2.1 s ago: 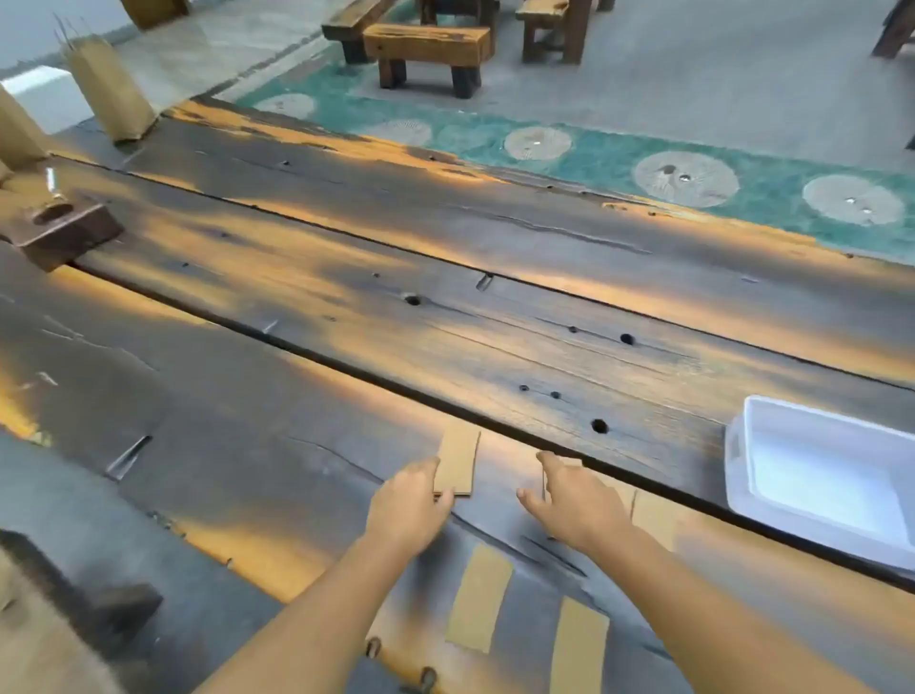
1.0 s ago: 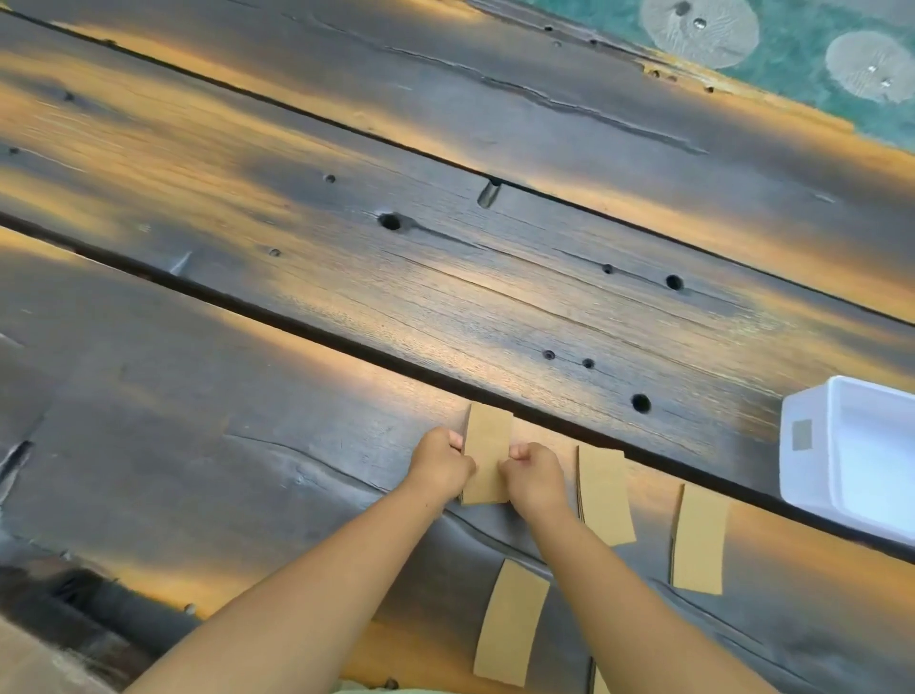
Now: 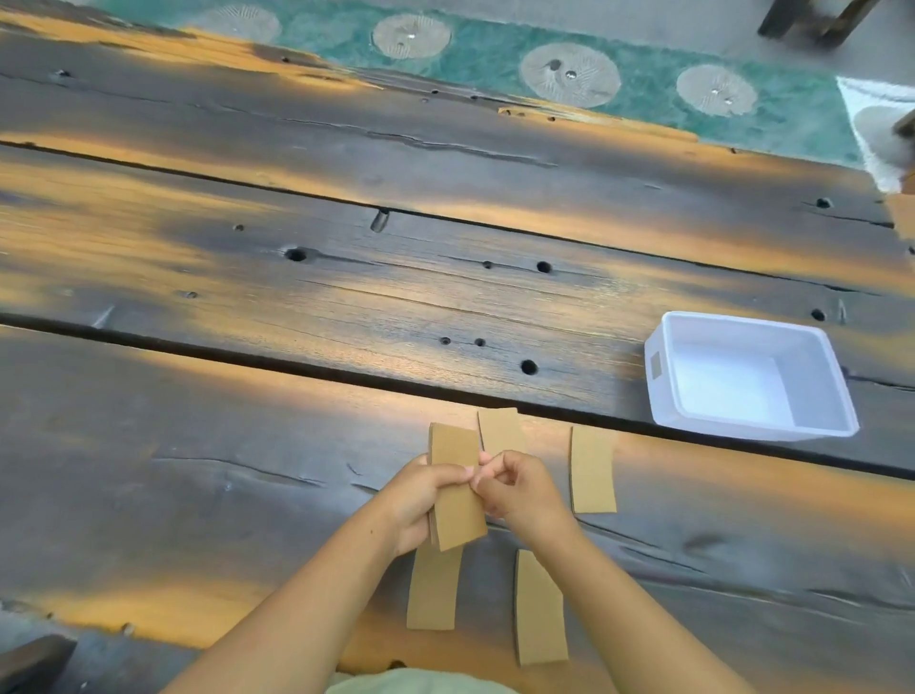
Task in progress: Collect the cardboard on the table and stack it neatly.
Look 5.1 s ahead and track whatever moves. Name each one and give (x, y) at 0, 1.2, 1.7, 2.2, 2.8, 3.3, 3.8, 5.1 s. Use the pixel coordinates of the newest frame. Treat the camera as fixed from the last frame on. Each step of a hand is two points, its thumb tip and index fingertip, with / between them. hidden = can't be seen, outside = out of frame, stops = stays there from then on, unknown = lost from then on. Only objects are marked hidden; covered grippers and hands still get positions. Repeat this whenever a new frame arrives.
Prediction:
brown cardboard stack: (456, 485) (457, 456) (471, 449) (502, 483) (523, 480) (553, 465) (556, 461) (453, 540)
brown cardboard piece: (502, 432) (502, 453) (520, 452) (523, 483) hidden hidden hidden hidden
brown cardboard piece: (592, 469) (592, 469) (592, 469) (592, 469) (592, 469) (596, 467) (592, 471) (486, 525)
left hand: (472, 476)/(488, 462) (471, 455)/(473, 445) (494, 426)/(498, 435) (542, 442)/(539, 459) (545, 466)/(533, 463) (567, 469)/(562, 464) (566, 465)/(565, 455) (487, 511)/(485, 508)
right hand: (472, 479)/(479, 485) (515, 448)/(519, 438) (536, 451)/(536, 447) (535, 481)/(532, 476) (540, 471)/(550, 477) (611, 476)/(614, 471) (611, 473)/(611, 465) (497, 518)/(499, 519)

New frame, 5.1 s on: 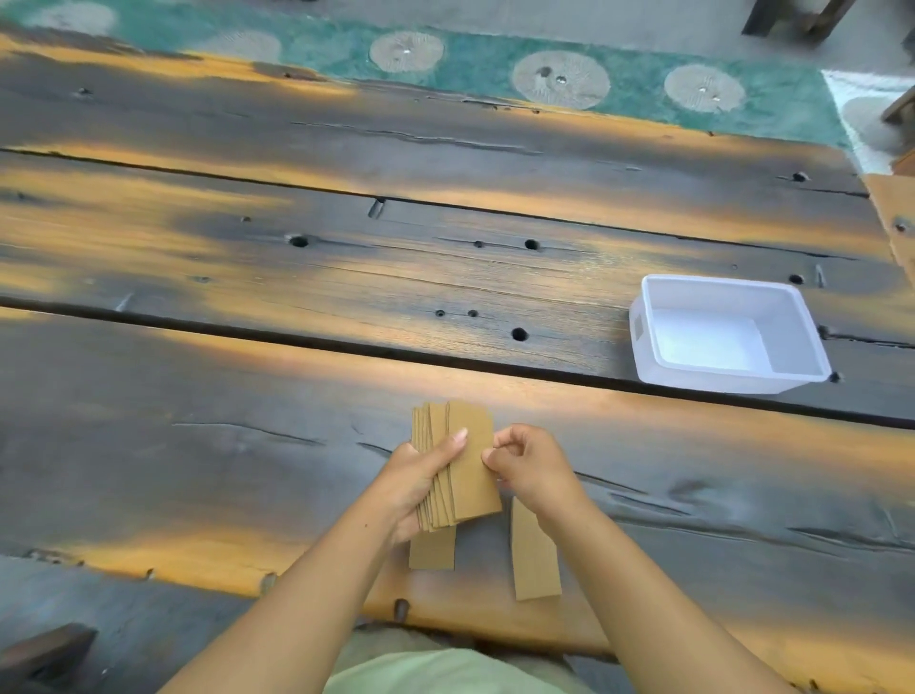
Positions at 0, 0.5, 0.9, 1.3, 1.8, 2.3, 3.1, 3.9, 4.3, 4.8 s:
brown cardboard stack: (440, 467) (400, 506) (373, 525) (377, 525) (376, 534) (402, 501) (468, 531) (489, 560) (498, 561) (511, 523)
brown cardboard piece: (433, 548) (433, 548) (433, 548) (433, 548) (435, 526) (451, 498) hidden hidden hidden hidden
brown cardboard piece: (535, 552) (535, 552) (535, 552) (535, 552) (535, 552) (535, 552) (535, 552) (536, 554) (556, 558) (543, 518)
left hand: (470, 438)/(472, 447) (416, 505)/(418, 492) (384, 526)/(398, 517) (387, 528)/(395, 517) (388, 535)/(398, 524) (433, 479)/(437, 480) (498, 530)/(492, 519) (516, 553)/(510, 549) (517, 544)/(509, 544) (536, 490)/(530, 491)
right hand: (484, 454)/(485, 455) (421, 497)/(436, 495) (455, 530)/(458, 521) (447, 536)/(458, 525) (446, 531)/(445, 538) (459, 505)/(449, 503) (490, 530)/(504, 524) (552, 555)/(560, 555) (576, 553)/(576, 555) (556, 512)/(549, 512)

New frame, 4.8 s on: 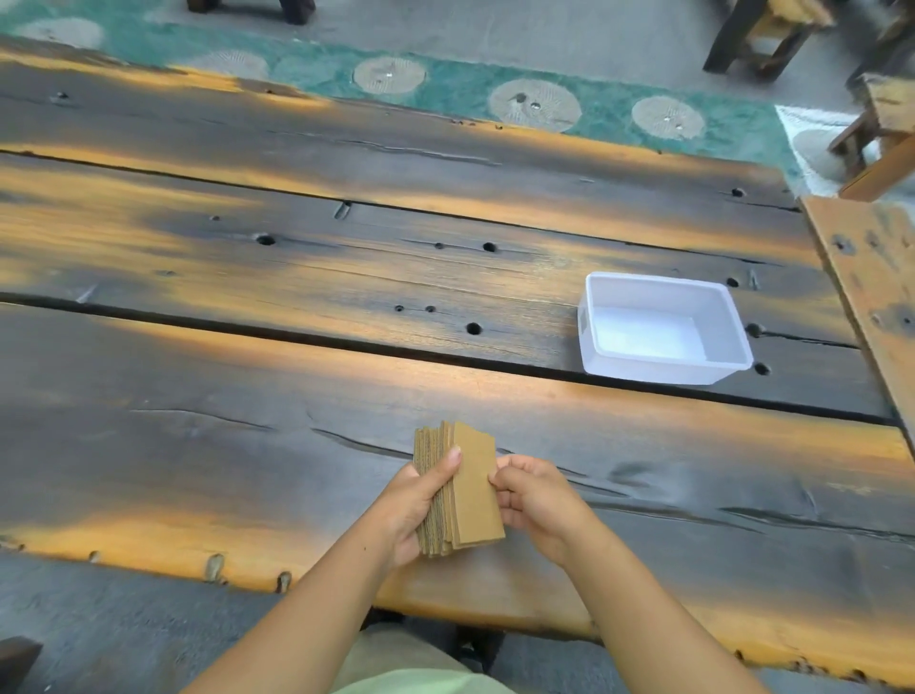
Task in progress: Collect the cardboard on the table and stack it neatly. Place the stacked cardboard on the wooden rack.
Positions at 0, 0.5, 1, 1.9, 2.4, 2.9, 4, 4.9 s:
brown cardboard stack: (446, 488) (433, 460) (636, 630) hidden hidden hidden hidden hidden
left hand: (466, 453)/(468, 462) (457, 442)/(466, 445) (717, 677)/(701, 687) unknown
right hand: (489, 479)/(482, 477) (458, 455)/(472, 443) (672, 637)/(705, 579) unknown

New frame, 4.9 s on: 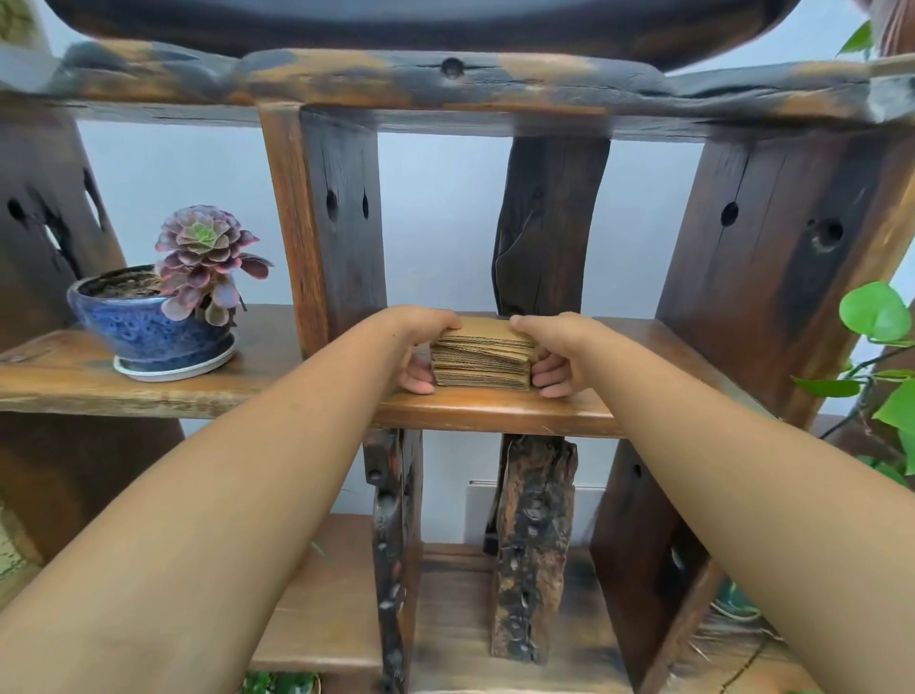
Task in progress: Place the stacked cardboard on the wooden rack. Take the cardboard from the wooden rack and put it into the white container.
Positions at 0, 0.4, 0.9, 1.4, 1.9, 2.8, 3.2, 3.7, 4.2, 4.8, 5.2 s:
brown cardboard stack: (482, 343) (483, 347) (482, 344) (385, 501) outside hidden hidden hidden hidden hidden hidden
left hand: (465, 325)/(445, 348) (465, 341)/(425, 349) (462, 349)/(457, 342) (346, 502)/(351, 475) outside unknown
right hand: (506, 323)/(527, 360) (508, 330)/(530, 359) (502, 339)/(517, 340) (414, 493)/(409, 475) outside unknown

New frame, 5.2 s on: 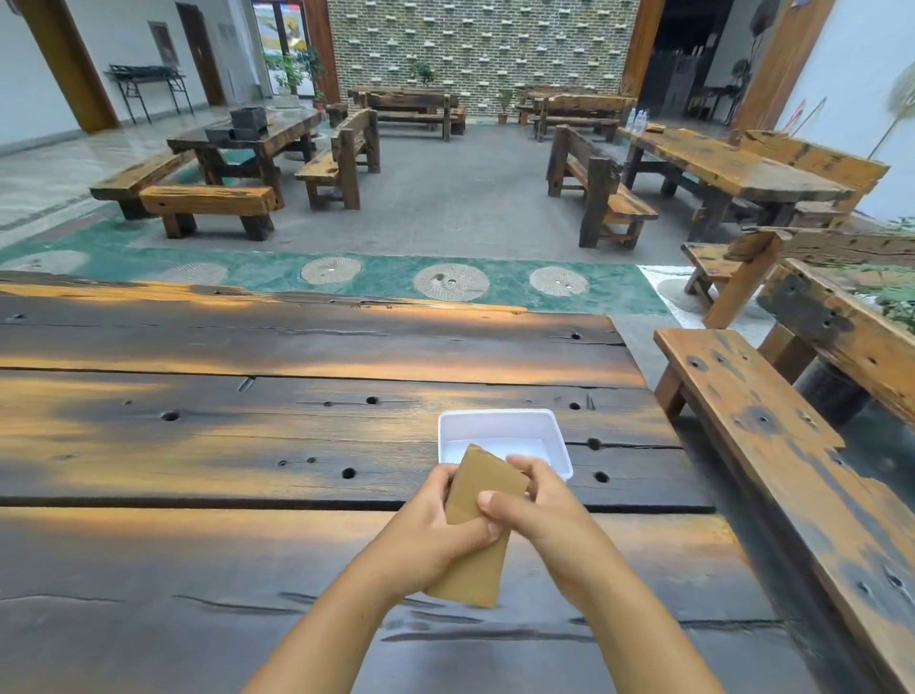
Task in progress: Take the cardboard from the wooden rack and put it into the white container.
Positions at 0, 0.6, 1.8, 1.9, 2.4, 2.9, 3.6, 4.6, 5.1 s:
brown cardboard stack: (479, 527) (494, 502) (478, 532) (487, 518) (501, 504) (524, 517) (502, 502) (496, 435) (496, 439)
left hand: (505, 523)/(485, 478) (477, 506)/(448, 446) (505, 533)/(505, 491) (509, 516)/(510, 473) (524, 495)/(508, 462) (554, 513)/(530, 473) (523, 500)/(506, 431) (488, 423)/(477, 414) (482, 436)/(469, 431)
right hand: (482, 501)/(493, 463) (513, 499)/(524, 451) (496, 516)/(475, 459) (498, 498)/(488, 435) (499, 473)/(484, 458) (525, 499)/(510, 470) (523, 487)/(524, 473) (508, 428)/(504, 429) (505, 434)/(503, 440)

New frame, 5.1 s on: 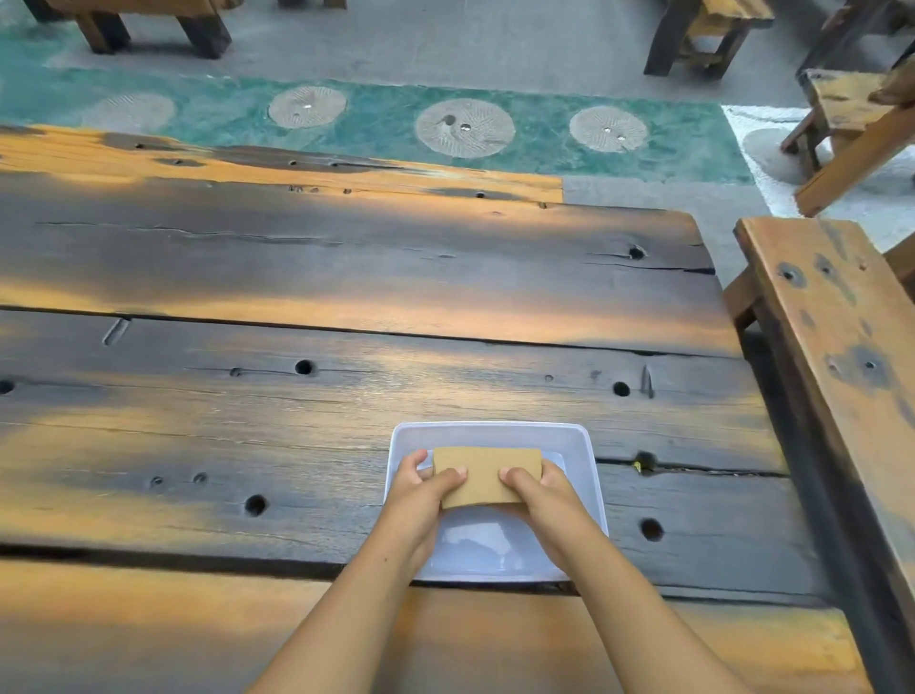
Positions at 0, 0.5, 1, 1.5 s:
brown cardboard stack: (486, 477) (487, 463) stops
left hand: (462, 476)/(443, 454) (463, 457)/(470, 453) (462, 459)/(470, 456) (462, 455)/(466, 461)
right hand: (501, 475)/(500, 471) (501, 460)/(500, 457) (512, 461)/(510, 462) (516, 458)/(517, 452)

